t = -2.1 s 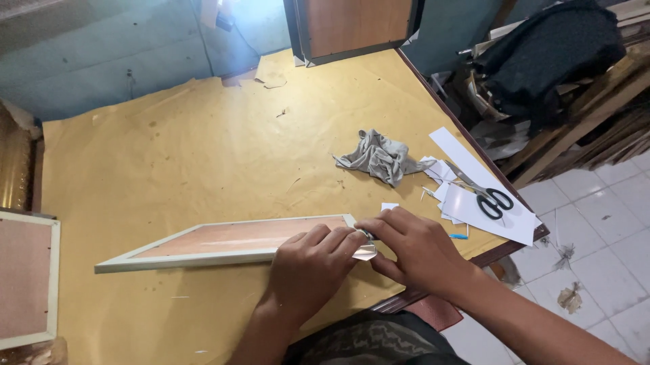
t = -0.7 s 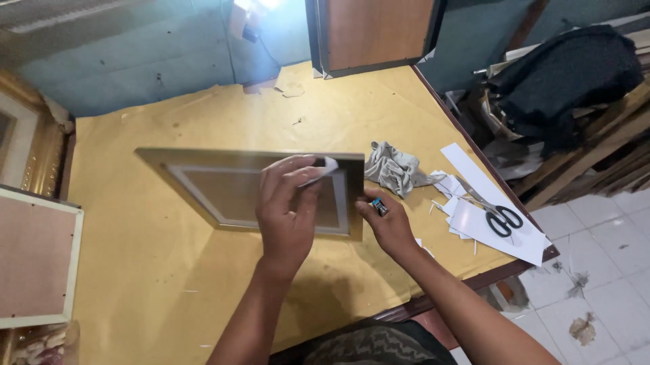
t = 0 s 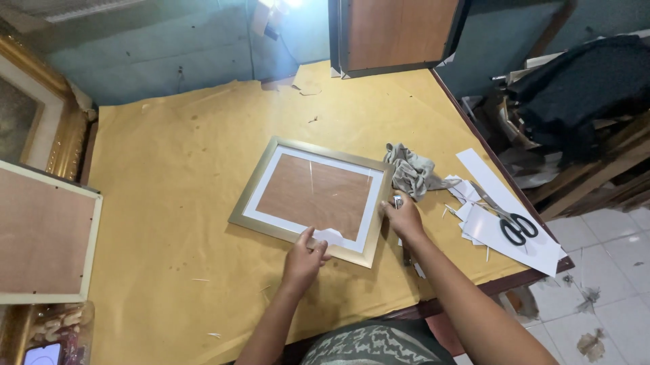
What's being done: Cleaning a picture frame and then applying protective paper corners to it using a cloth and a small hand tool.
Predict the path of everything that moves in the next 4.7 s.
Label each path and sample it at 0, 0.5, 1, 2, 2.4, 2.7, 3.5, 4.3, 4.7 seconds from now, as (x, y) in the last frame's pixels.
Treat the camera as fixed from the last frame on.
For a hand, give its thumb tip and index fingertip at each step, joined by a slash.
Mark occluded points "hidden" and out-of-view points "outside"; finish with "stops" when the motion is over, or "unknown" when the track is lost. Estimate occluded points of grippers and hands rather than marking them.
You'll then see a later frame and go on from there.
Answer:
small metal stapler with blue tip: (398, 205) (363, 230) (375, 240) (401, 258) (417, 256) (426, 241) (441, 211) (448, 191) (450, 214)
left hand: (322, 242)/(311, 228) (368, 248)/(364, 247) (371, 253)/(369, 244) (400, 253)/(405, 252) (405, 258)/(418, 255) (427, 248)/(426, 243) (443, 218)/(441, 225) (460, 192)/(454, 194) (462, 208)/(459, 215)
right hand: (383, 205)/(390, 199) (360, 220)/(352, 210) (396, 238)/(390, 231) (428, 241)/(429, 234) (436, 249)/(438, 247) (440, 244)/(440, 248) (503, 199)/(496, 202) (502, 194)/(501, 193) (478, 214)/(473, 206)

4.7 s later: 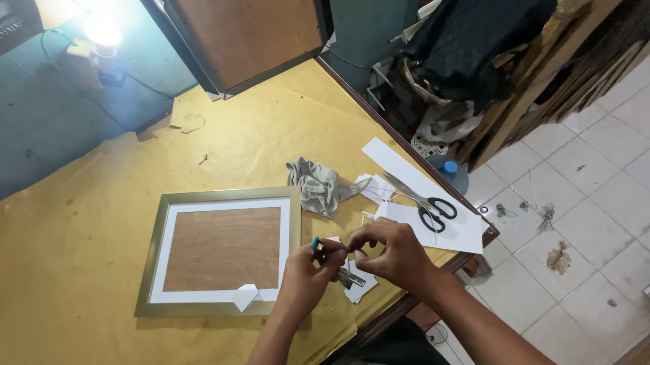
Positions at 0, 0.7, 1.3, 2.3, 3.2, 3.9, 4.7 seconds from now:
small metal stapler with blue tip: (333, 263) (296, 303) (294, 318) (288, 296) (280, 298) (263, 292) (259, 292)
left hand: (344, 251)/(344, 259) (314, 290)/(312, 298) (309, 300)/(309, 305) (301, 282)/(303, 284) (276, 274)/(292, 286) (252, 272)/(279, 278) (242, 270)/(271, 278)
right hand: (359, 255)/(350, 250) (329, 294)/(322, 290) (321, 303)/(318, 301) (351, 246)/(349, 238) (324, 275)/(316, 268) (285, 299)/(279, 287) (289, 297)/(284, 283)

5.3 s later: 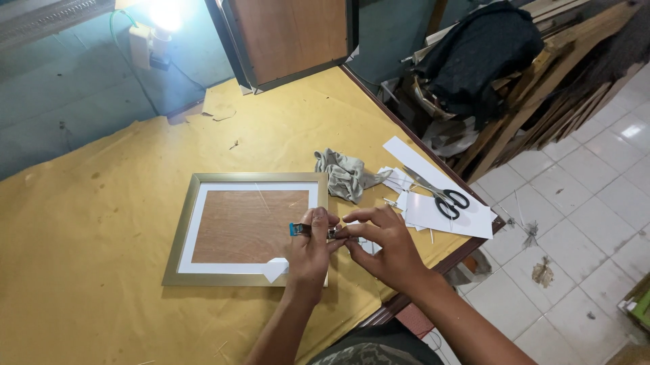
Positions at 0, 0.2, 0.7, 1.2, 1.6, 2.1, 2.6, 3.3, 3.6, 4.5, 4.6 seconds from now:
gold picture frame: (250, 227) (250, 227) (250, 227) (250, 227) (250, 227) (250, 227) (250, 227) (250, 227) (250, 226) (192, 229) (195, 238)
small metal stapler with blue tip: (320, 231) (320, 231) (322, 229) (322, 234) (324, 230) (340, 236) (331, 253) (340, 235) (358, 216) (324, 162) (326, 164)
white paper corner piece: (275, 269) (275, 269) (275, 269) (275, 269) (275, 269) (275, 269) (274, 268) (311, 230) (335, 199) (287, 160) (289, 166)
left hand: (318, 210)/(336, 224) (314, 211)/(333, 222) (311, 213)/(328, 222) (343, 229)/(333, 225) (342, 231)/(336, 224) (331, 246)/(343, 235) (282, 267)/(273, 244) (303, 231)/(305, 209) (302, 189)/(307, 170) (210, 187)/(234, 165) (218, 200)/(238, 176)
right hand: (348, 240)/(340, 232) (353, 238)/(341, 233) (372, 220)/(359, 217) (356, 222)/(355, 228) (365, 223)/(354, 216) (339, 235)/(338, 246) (313, 253)/(321, 255) (317, 237)/(328, 231) (338, 213)/(346, 212) (306, 169)/(309, 158) (305, 171)/(310, 160)

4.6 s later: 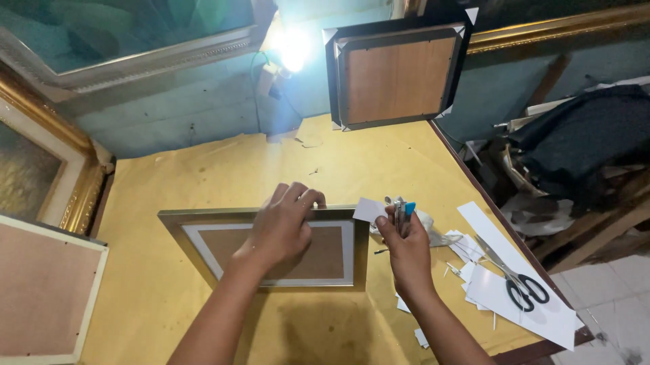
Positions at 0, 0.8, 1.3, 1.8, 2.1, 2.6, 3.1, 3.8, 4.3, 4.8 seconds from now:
gold picture frame: (269, 248) (265, 268) (255, 280) (250, 285) (244, 300) (247, 325) (246, 329) (246, 335) (244, 334) (247, 286)
small metal stapler with blue tip: (400, 216) (389, 262) (386, 270) (400, 276) (417, 274) (386, 297) (379, 310) (378, 327) (390, 301) (397, 277)
white paper corner piece: (369, 211) (372, 255) (364, 271) (368, 282) (370, 299) (373, 345) (370, 360) outside outside (356, 299)
left hand: (298, 223)/(320, 206) (371, 254)/(356, 245) (365, 271)/(362, 254) (364, 278)/(367, 266) (368, 291)/(369, 277) (359, 312)/(369, 310) (357, 329)/(366, 325) (355, 335)/(362, 337) (358, 334)/(362, 334) (357, 291)/(358, 274)
right hand: (380, 218)/(385, 208) (374, 258)/(375, 247) (369, 268)/(372, 256) (384, 273)/(386, 256) (400, 268)/(401, 253) (395, 313)/(378, 280) (384, 339)/(371, 297) (383, 337)/(374, 316) (387, 343)/(374, 288) (372, 283)/(370, 272)

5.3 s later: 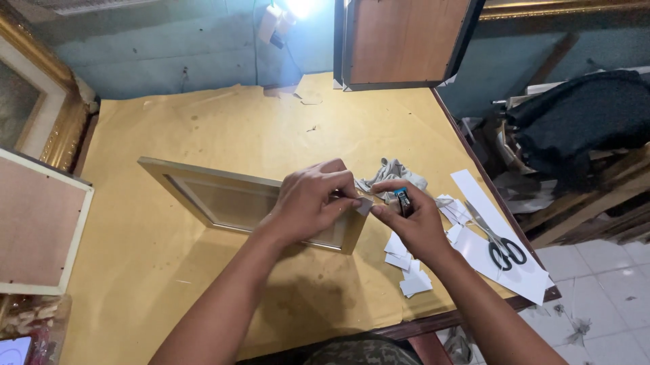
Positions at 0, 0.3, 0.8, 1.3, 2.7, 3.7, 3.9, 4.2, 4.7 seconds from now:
gold picture frame: (256, 205) (255, 205) (255, 205) (264, 200) (244, 190) (235, 209) (234, 213) stops
small metal stapler with blue tip: (403, 202) (400, 191) (399, 208) (397, 207) (366, 242) (345, 244) (337, 253) (334, 259) (330, 261)
white paper corner piece: (364, 206) (364, 203) (361, 199) (363, 189) (353, 228) (332, 264) (329, 269) (327, 273) (324, 272)
left hand: (356, 204)/(351, 198) (355, 202)/(350, 195) (357, 194)/(354, 189) (361, 185)/(359, 179) (338, 230)/(336, 224) (323, 261)/(328, 249) (321, 271)/(325, 257) (321, 275)/(322, 259) (318, 274)/(317, 259)
right hand: (375, 206)/(376, 188) (372, 197)/(369, 187) (369, 190)/(372, 187) (372, 187)/(374, 184) (349, 233)/(356, 221) (331, 271)/(330, 229) (328, 275)/(323, 240) (325, 274)/(322, 247) (316, 275)/(322, 250)

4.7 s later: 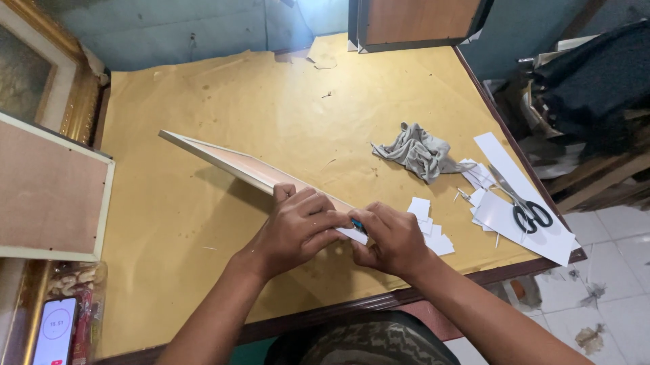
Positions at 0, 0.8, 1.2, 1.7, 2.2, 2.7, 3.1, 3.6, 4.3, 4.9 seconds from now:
gold picture frame: (260, 180) (263, 170) (279, 157) (356, 126) (342, 120) (337, 122) stops
small metal stapler with blue tip: (359, 225) (386, 218) (421, 163) (478, 167) (475, 206) (431, 224) (438, 220) (488, 180) (470, 139) (458, 134)
white paper corner piece: (353, 235) (362, 209) (382, 159) (479, 142) hidden hidden hidden hidden hidden hidden
white paper corner piece: (418, 208) (418, 208) (418, 208) (418, 208) (418, 208) (418, 208) (428, 207) (460, 135) (441, 100) (442, 84)
left hand: (349, 236)/(346, 223) (355, 213)/(356, 193) (361, 165)/(347, 133) (285, 116)/(221, 82) (357, 98)/(333, 77) (346, 105)/(333, 73) (345, 103)/(333, 72) (367, 109)/(360, 55) (425, 123)/(431, 85) (434, 89)/(421, 87)
right hand: (345, 238)/(349, 214) (355, 218)/(362, 192) (397, 150)/(402, 149) (496, 131)/(492, 129) (481, 171)/(479, 169) (418, 227)/(424, 197) (426, 224)/(438, 205) (469, 146)/(473, 139) (450, 112)/(455, 109) (447, 103)/(449, 103)

